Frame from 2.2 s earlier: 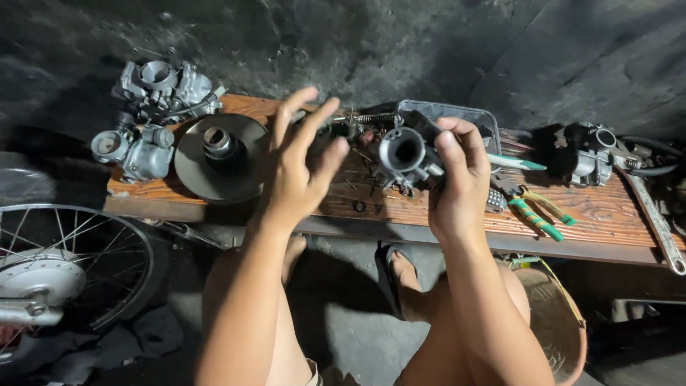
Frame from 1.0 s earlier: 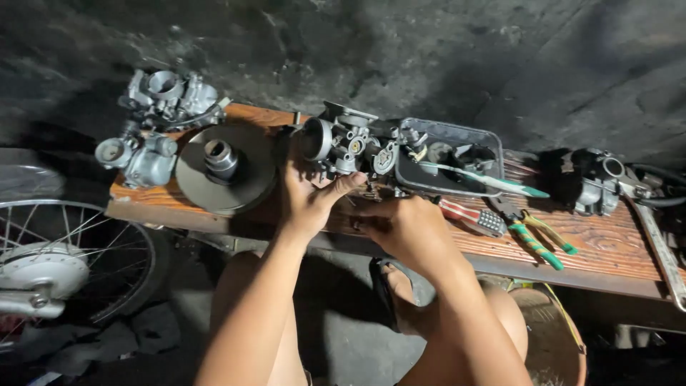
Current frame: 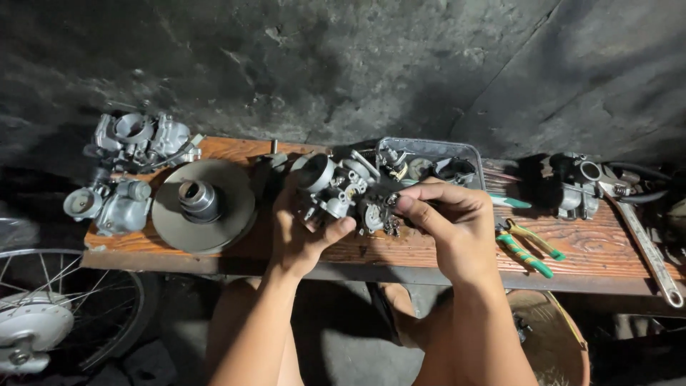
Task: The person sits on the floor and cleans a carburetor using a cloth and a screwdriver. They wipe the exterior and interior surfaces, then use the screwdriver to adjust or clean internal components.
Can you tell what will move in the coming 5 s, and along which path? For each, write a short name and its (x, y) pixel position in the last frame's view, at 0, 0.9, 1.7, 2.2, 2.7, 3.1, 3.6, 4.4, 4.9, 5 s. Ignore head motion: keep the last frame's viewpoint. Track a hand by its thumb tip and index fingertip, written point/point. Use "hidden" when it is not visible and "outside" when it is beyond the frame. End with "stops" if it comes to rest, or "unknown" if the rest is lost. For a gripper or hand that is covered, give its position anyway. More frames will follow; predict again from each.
grey metal carburetor body: (341, 191) (346, 191) (346, 193) (343, 192) (342, 196) (335, 195) (335, 189) (295, 187) (298, 192) (301, 191)
small black O-ring: (394, 198) (357, 178) hidden hidden hidden hidden hidden hidden hidden hidden
left hand: (361, 225)/(324, 172) (351, 209)/(341, 174) (353, 218)/(333, 170) (360, 222)/(337, 175) (358, 224)/(335, 179) (359, 223)/(335, 178) (347, 221)/(324, 181) (305, 214)/(255, 180) (304, 223)/(272, 181) (314, 222)/(281, 179)
right hand: (397, 202)/(399, 200) (376, 196)/(376, 191) (369, 199)/(367, 180) (371, 206)/(369, 175) (372, 209)/(368, 188) (366, 207)/(365, 184) (359, 199)/(366, 183) (398, 225)/(393, 214) (402, 222)/(397, 210) (403, 220)/(401, 208)

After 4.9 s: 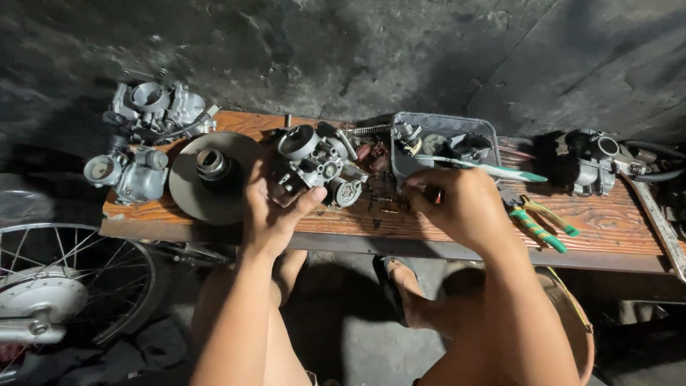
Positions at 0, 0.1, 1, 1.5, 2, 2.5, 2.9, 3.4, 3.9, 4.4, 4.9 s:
grey metal carburetor body: (314, 164) (317, 163) (346, 162) (343, 160) (343, 159) (344, 156) (345, 158) (345, 159) (337, 157) stops
left hand: (320, 194)/(288, 153) (331, 193)/(297, 152) (360, 193)/(325, 148) (370, 197)/(327, 148) (369, 192)/(326, 145) (364, 188)/(325, 140) (361, 189)/(321, 137) (358, 172)/(323, 129) (349, 169)/(322, 129) (346, 172)/(320, 131) (368, 188)/(330, 128)
right hand: (419, 197)/(414, 184) (421, 193)/(418, 181) (393, 177)/(397, 180) (387, 178)/(391, 178) (386, 175)/(388, 179) (380, 166)/(378, 162) (378, 167)/(375, 160) (371, 174)/(370, 166) (364, 170)/(364, 162) (357, 176)/(362, 165) (362, 185)/(367, 173)

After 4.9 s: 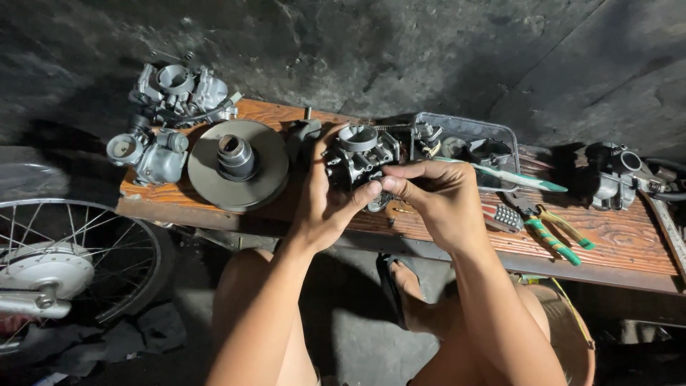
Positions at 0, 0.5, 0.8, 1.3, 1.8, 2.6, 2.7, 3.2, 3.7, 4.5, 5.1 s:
grey metal carburetor body: (359, 160) (362, 163) (361, 165) (356, 167) (360, 167) (359, 174) stops
left hand: (391, 189)/(356, 126) (382, 189)/(348, 129) (391, 199)/(352, 132) (380, 194)/(341, 134) (373, 201)/(344, 138) (371, 200)/(348, 141) (371, 198)/(350, 142) (375, 199)/(352, 141) (373, 193)/(351, 148) (378, 190)/(352, 149) (379, 192)/(354, 150)
right hand: (383, 185)/(388, 174) (387, 189)/(385, 182) (384, 192)/(382, 187) (375, 190)/(386, 183) (378, 187)/(388, 163) (371, 195)/(385, 176) (372, 196)/(387, 174) (373, 195)/(385, 176) (375, 197)/(381, 176) (388, 193)/(394, 185) (384, 194)/(383, 192)

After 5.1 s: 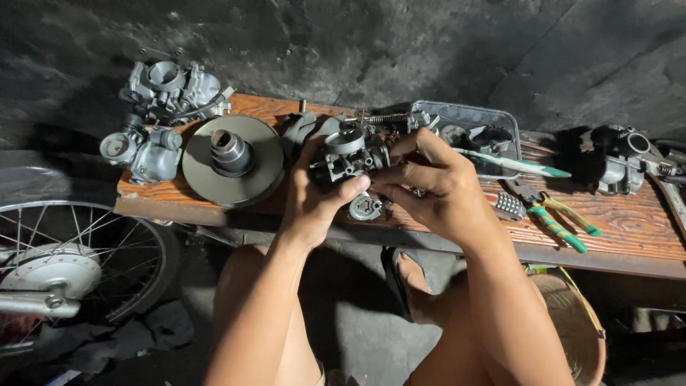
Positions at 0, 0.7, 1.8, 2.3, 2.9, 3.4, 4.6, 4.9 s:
grey metal carburetor body: (352, 163) (315, 151) (354, 158) (351, 155) (344, 158) (356, 162) (371, 150) (373, 151)
small metal screw: hidden hidden hidden hidden (414, 171) (391, 188) (401, 167) (404, 170)
left hand: (373, 181)/(348, 139) (334, 160)/(282, 128) (365, 179)/(335, 130) (375, 173)/(328, 126) (365, 173)/(324, 130) (378, 185)/(340, 139) (409, 168)/(366, 128) (407, 174)/(364, 129)
right hand: (378, 183)/(376, 181) (453, 236)/(445, 226) (415, 244)/(413, 229) (393, 213)/(395, 202) (417, 178)/(421, 172) (394, 197)/(399, 189) (404, 176)/(407, 173) (408, 181)/(410, 178)

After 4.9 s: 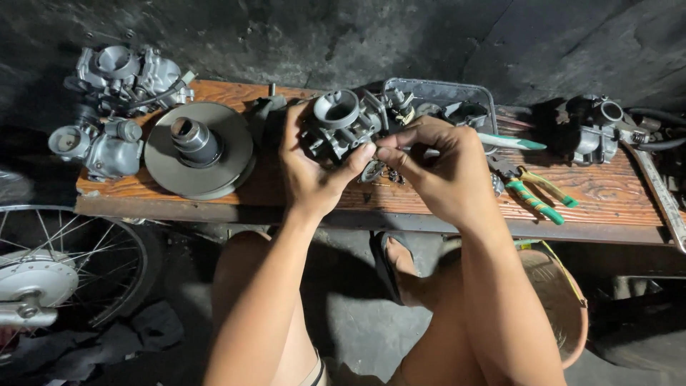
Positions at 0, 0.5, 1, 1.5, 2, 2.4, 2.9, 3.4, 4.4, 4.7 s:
grey metal carburetor body: (344, 128) (317, 134) (315, 139) (316, 135) (316, 131) (321, 127) (326, 143) (318, 156) (311, 163) (307, 158)
screwdriver with stars-and-stripes handle: (496, 183) (496, 183) (496, 183) (496, 183) (496, 183) (496, 183) (496, 183) (496, 183) (455, 161) (452, 162)
small metal screw: (376, 146) (351, 157) (349, 159) (348, 154) (351, 134) (354, 133) (359, 156) hidden hidden hidden
left hand: (379, 150)/(334, 105) (352, 161)/(299, 104) (349, 170)/(296, 113) (348, 163)/(296, 112) (348, 157)/(294, 115) (353, 158)/(304, 118) (362, 172)/(311, 136) (364, 184)/(308, 145) (343, 175)/(295, 142) (334, 172)/(283, 146)
right hand: (382, 157)/(383, 153) (357, 167)/(355, 157) (352, 164)/(350, 148) (347, 162)/(349, 153) (352, 137)/(351, 135) (355, 135)/(355, 143) (366, 165)/(368, 167) (353, 174)/(366, 191) (453, 177)/(467, 155) (444, 184)/(459, 168)

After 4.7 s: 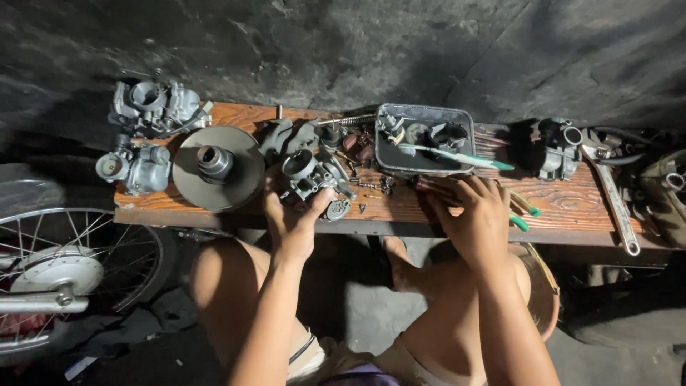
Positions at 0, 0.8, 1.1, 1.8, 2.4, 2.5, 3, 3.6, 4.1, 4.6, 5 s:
grey metal carburetor body: (314, 179) (313, 182) (314, 184) (315, 188) (320, 193) (320, 193) (318, 189) stops
screwdriver with stars-and-stripes handle: (433, 186) (409, 222) (403, 231) (405, 236) (401, 247) (403, 249) (401, 242) (399, 243) stops
left hand: (337, 192)/(294, 168) (340, 199)/(294, 169) (341, 201)/(291, 170) (335, 206)/(291, 178) (341, 212)/(293, 183) (340, 214)/(292, 183) (347, 208)/(295, 181) (353, 205)/(303, 176) (346, 206)/(302, 178) (347, 206)/(300, 174) (354, 205)/(307, 174)
right hand: (428, 200)/(441, 187) (412, 238)/(417, 217) (403, 247)/(409, 229) (397, 252)/(417, 238) (412, 245)/(398, 267) (398, 265)/(396, 248) (390, 260)/(397, 248) (394, 255)/(395, 253) (401, 238)/(393, 259) (391, 254)/(394, 252) (387, 250)/(392, 250)

